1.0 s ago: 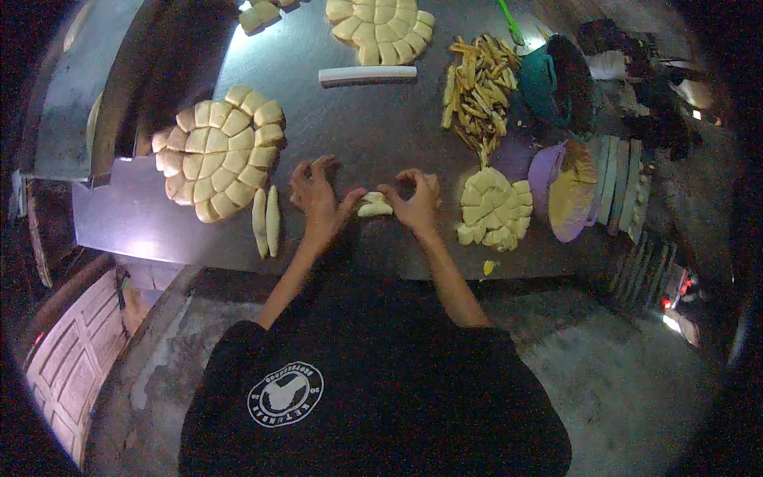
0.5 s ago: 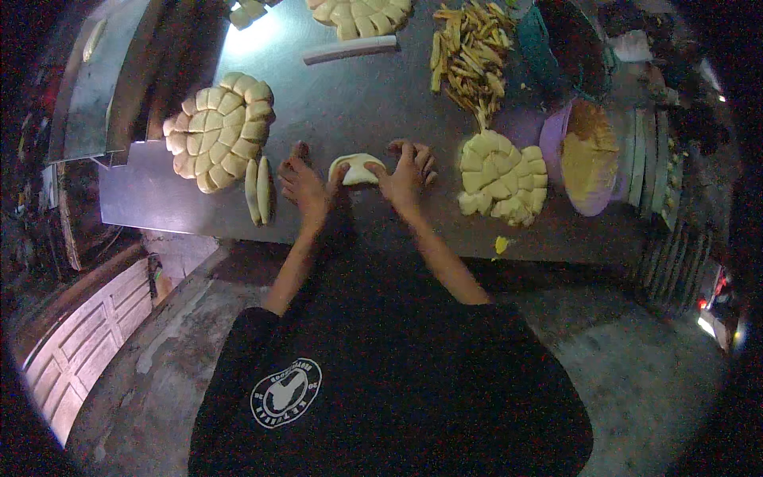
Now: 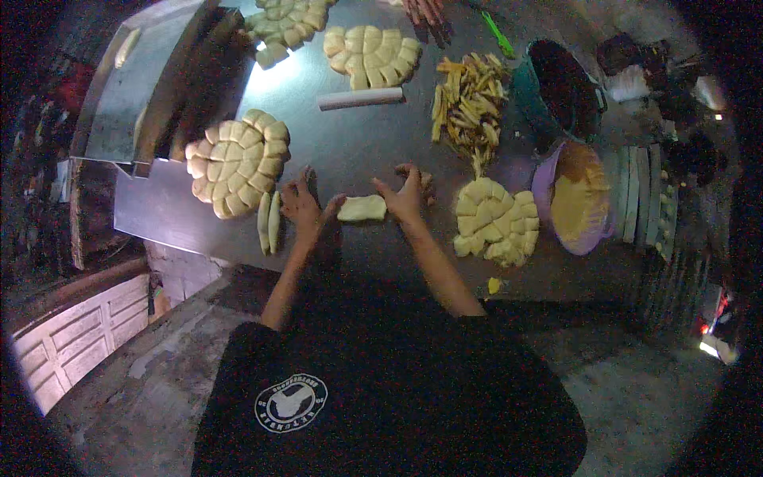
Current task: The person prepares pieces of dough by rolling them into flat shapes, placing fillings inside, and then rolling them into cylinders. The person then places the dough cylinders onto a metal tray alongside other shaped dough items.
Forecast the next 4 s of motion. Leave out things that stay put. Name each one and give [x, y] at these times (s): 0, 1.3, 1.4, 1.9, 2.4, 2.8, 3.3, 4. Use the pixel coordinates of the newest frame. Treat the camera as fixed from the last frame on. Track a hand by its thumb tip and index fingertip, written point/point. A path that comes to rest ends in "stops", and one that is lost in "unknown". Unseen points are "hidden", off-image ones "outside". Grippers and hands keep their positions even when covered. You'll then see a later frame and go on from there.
white rolling pin: [360, 98] [349, 201] [347, 186] [363, 202] [377, 176] [359, 210] [358, 216] [377, 166]
left hand: [343, 196]/[305, 166] [334, 195]/[321, 188] [334, 177]/[319, 170] [345, 199]/[346, 186] [360, 174]/[356, 163] [338, 190]/[322, 164] [333, 226]/[334, 207] [356, 159]/[348, 158]
right hand: [378, 174]/[398, 164] [359, 181]/[352, 156] [358, 151]/[358, 121] [388, 210]/[380, 185] [403, 143]/[430, 122] [386, 176]/[403, 150] [388, 201]/[397, 175] [409, 121]/[425, 103]

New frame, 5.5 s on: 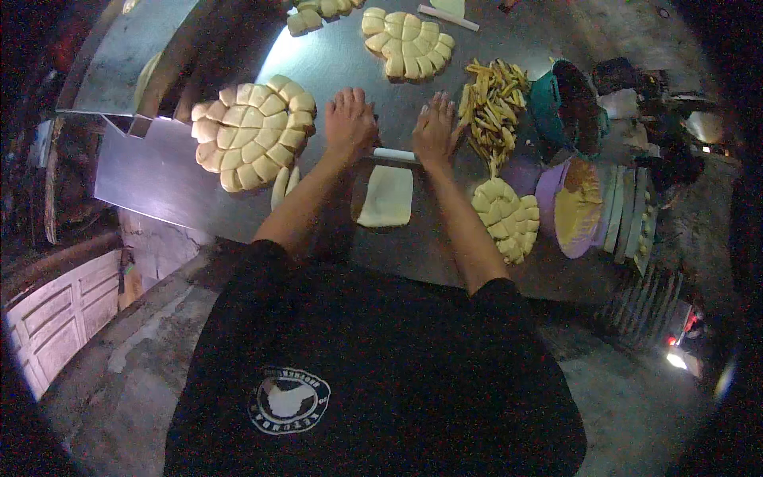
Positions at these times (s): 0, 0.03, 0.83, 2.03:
dough piece: [386, 197] [386, 197] [384, 181] [311, 206]
white rolling pin: [391, 155] [393, 152] [379, 101] [379, 101]
left hand: [369, 110]/[359, 98] [371, 108]/[362, 95] [365, 222]/[356, 188] [316, 232]/[300, 215]
right hand: [422, 114]/[437, 98] [426, 111]/[440, 95] [393, 213]/[405, 183] [327, 193]/[320, 182]

